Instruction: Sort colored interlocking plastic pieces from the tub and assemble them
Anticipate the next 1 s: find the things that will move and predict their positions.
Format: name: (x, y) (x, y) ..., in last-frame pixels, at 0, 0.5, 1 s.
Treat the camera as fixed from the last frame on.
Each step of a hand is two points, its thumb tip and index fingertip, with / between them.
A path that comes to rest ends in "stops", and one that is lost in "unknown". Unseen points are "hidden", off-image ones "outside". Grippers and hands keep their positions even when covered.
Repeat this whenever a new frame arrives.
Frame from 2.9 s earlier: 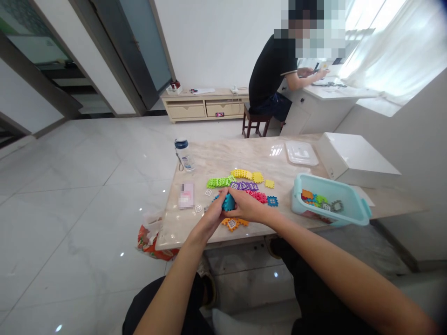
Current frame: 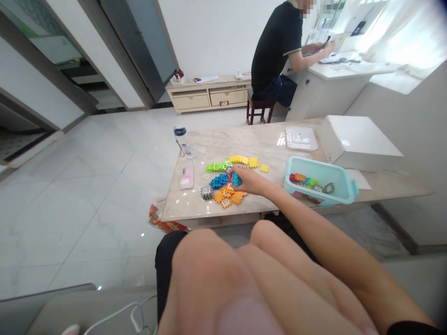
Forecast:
stack of teal interlocking pieces: (236, 180) (253, 163) (226, 177)
right hand: (233, 186)/(229, 176) (247, 169)/(248, 159) (223, 186)/(217, 175)

